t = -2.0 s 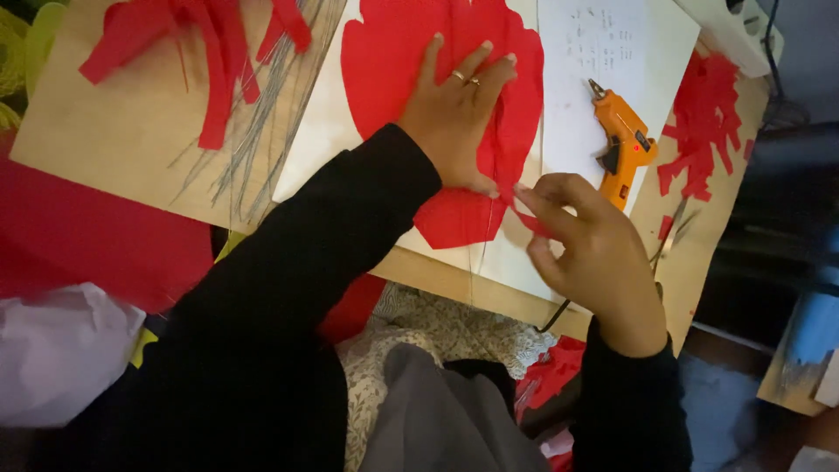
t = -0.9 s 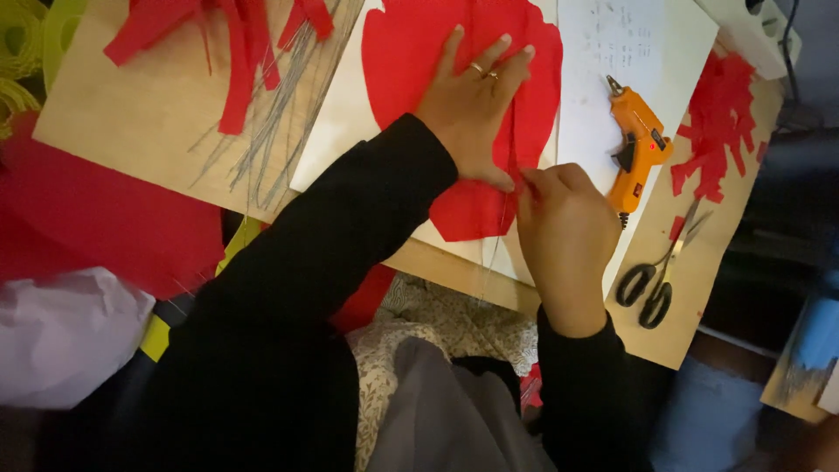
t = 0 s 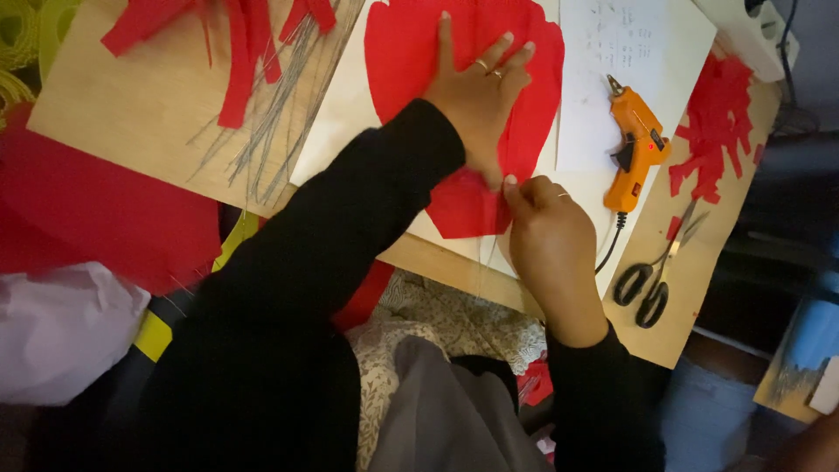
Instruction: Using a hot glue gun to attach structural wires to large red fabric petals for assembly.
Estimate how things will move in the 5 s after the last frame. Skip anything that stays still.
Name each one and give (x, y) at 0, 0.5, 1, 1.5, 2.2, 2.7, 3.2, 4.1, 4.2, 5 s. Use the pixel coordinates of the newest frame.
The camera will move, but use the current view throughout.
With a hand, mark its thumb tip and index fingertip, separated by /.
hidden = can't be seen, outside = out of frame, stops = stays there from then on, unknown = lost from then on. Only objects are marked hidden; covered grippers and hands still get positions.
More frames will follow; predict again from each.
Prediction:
left hand: (500, 198)/(529, 69) (514, 165)/(529, 68) (516, 168)/(538, 34) (516, 173)/(537, 33) (509, 189)/(536, 36) (502, 196)/(533, 44) (520, 160)/(539, 51) (528, 94)/(554, 61) (503, 146)/(507, 140) (484, 189)/(517, 160)
right hand: (508, 197)/(515, 191) (532, 222)/(513, 191) (516, 145)/(523, 131) (518, 97)/(537, 107) (503, 144)/(517, 110) (514, 197)/(511, 161) (509, 222)/(509, 187) (534, 229)/(515, 183) (551, 251)/(538, 190) (543, 262)/(540, 231)

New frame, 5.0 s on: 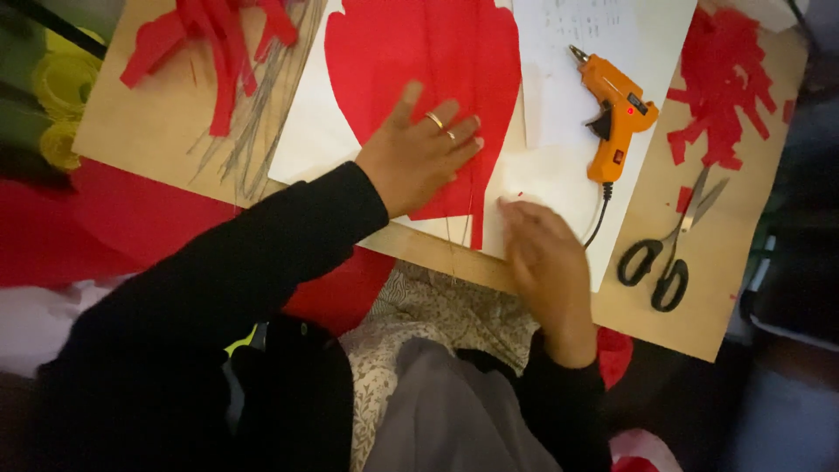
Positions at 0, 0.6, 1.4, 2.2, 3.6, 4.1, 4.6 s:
orange hot glue gun: (620, 104) (620, 104) (619, 104) (565, 212) (535, 193) (534, 194) (538, 202)
narrow red fabric strip: (478, 184) (480, 181) (477, 125) (474, 129) (495, 132) stops
left hand: (454, 172)/(481, 139) (456, 135)/(481, 108) (488, 113)/(485, 116) (482, 122)/(481, 124) (477, 121)/(467, 133) stops
right hand: (509, 234)/(500, 202) (494, 213)/(489, 209) (600, 141)/(626, 149) (530, 238)/(531, 225) (510, 203)/(508, 217) (507, 203)/(503, 223) (512, 212)/(507, 240)

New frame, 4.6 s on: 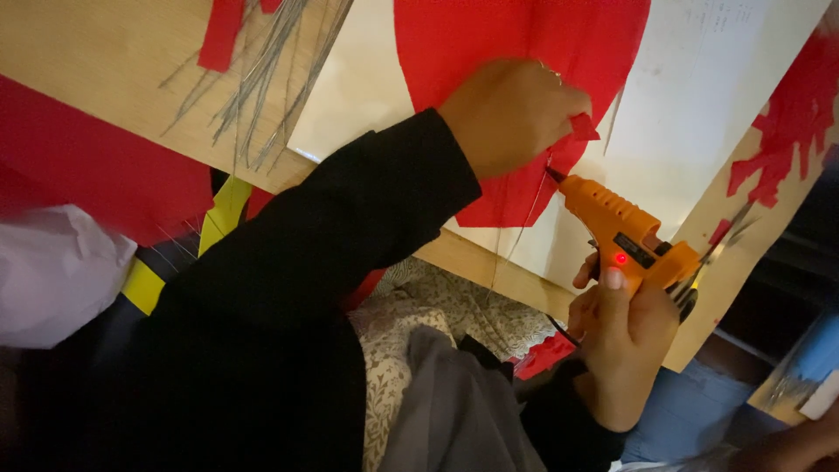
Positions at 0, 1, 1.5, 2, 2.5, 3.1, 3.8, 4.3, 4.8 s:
orange hot glue gun: (627, 241) (629, 246) (626, 246) (621, 251) (623, 251) (620, 251) (617, 258) (618, 262) (620, 268)
right hand: (615, 263)/(583, 279) (618, 268)/(582, 294) (616, 267)/(581, 286) (610, 271)/(579, 296) (610, 272)/(588, 298) (606, 270)/(584, 304) (601, 281)/(577, 319) (603, 284)/(580, 316) (602, 290)/(579, 321)

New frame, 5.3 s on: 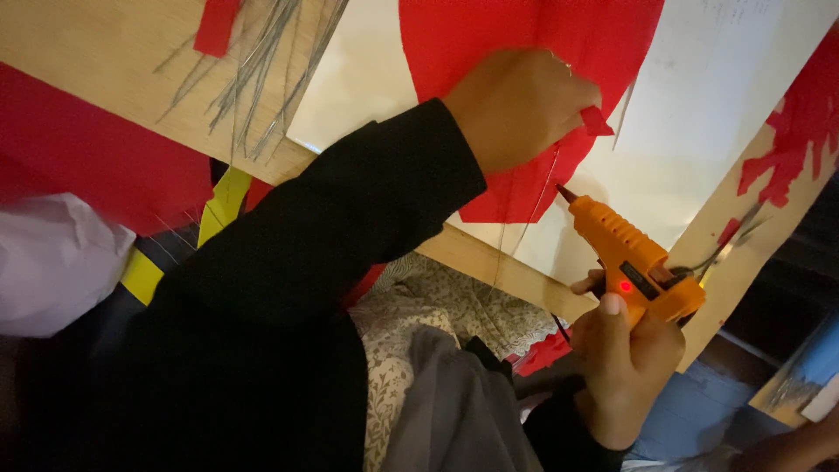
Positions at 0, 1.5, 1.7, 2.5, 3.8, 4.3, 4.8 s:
orange hot glue gun: (632, 267) (622, 267) (622, 271) (617, 271) (618, 274) stops
right hand: (615, 291)/(584, 302) (609, 290)/(580, 319) (605, 292)/(580, 319) (603, 292)/(577, 316) (605, 295)/(573, 320) (601, 298)/(577, 324) (604, 301)/(573, 309)

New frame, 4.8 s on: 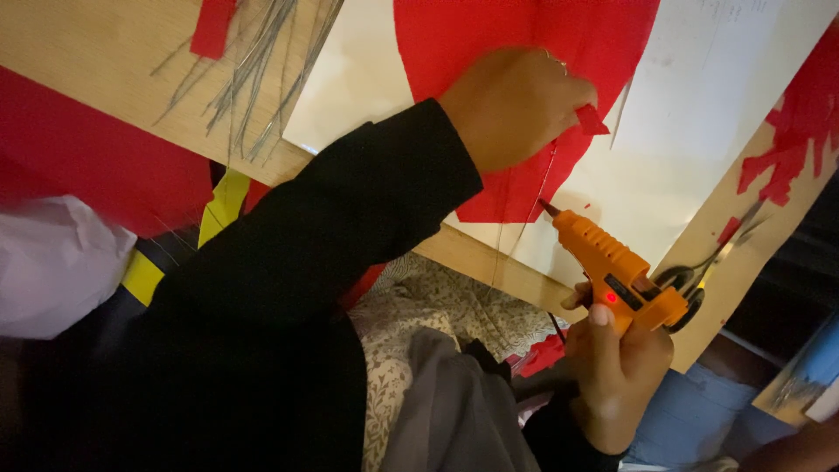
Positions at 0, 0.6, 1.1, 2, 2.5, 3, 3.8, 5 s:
orange hot glue gun: (617, 279) (618, 280) (619, 280) (615, 286) (612, 284) (612, 283) (613, 280) (708, 140)
narrow red fabric strip: (590, 121) (589, 120) (590, 120) (590, 119) (590, 119) (590, 120) (590, 119) (600, 94)
left hand: (577, 110)/(560, 116) (577, 109)/(558, 118) (576, 108)/(556, 117) (575, 106)/(558, 115) (576, 108)/(557, 115) (579, 107)/(556, 118) (576, 107)/(558, 115) (600, 109)/(584, 90)
right hand: (603, 301)/(572, 309) (602, 301)/(578, 322) (604, 303)/(579, 325) (600, 309)/(580, 312) (596, 306)/(575, 322) (596, 306)/(574, 312) (596, 302)/(577, 329) (585, 131)/(603, 125)

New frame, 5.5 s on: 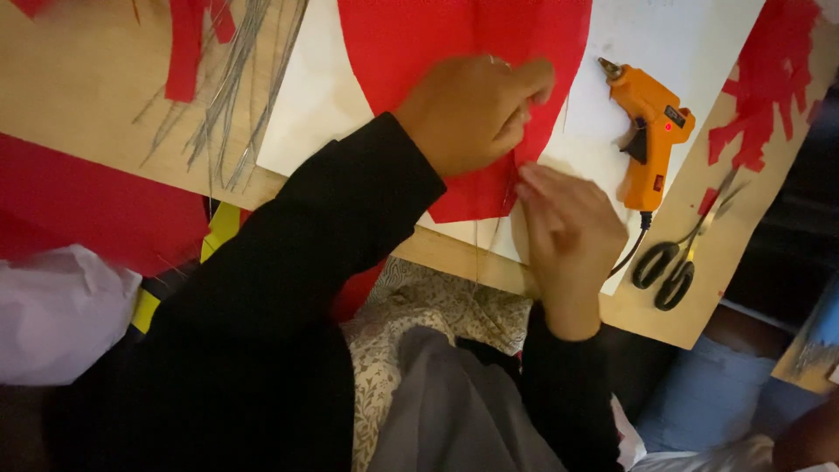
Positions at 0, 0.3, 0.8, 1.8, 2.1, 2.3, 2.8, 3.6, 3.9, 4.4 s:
orange hot glue gun: (654, 118) (654, 118) (654, 118) (654, 118) (654, 118) (654, 118) (654, 118) (654, 118) (655, 120) (693, 162)
narrow red fabric strip: (516, 164) (515, 180) (510, 190) stops
left hand: (514, 108)/(527, 101) (519, 109)/(520, 111) (517, 164)/(527, 113) (509, 210)/(545, 102) (502, 216)/(539, 108) (504, 223)/(525, 131) (493, 231)/(516, 147) (499, 255)/(516, 202) (498, 250)/(514, 208) (505, 240)/(517, 199)
right hand: (523, 183)/(522, 169) (511, 221)/(506, 207) (498, 230)/(495, 215) (520, 164)/(525, 149) (520, 172)/(521, 139) (514, 186)/(521, 180) (510, 229)/(501, 206) (692, 215)/(686, 197) (658, 172)/(648, 181) (652, 222)/(681, 195)

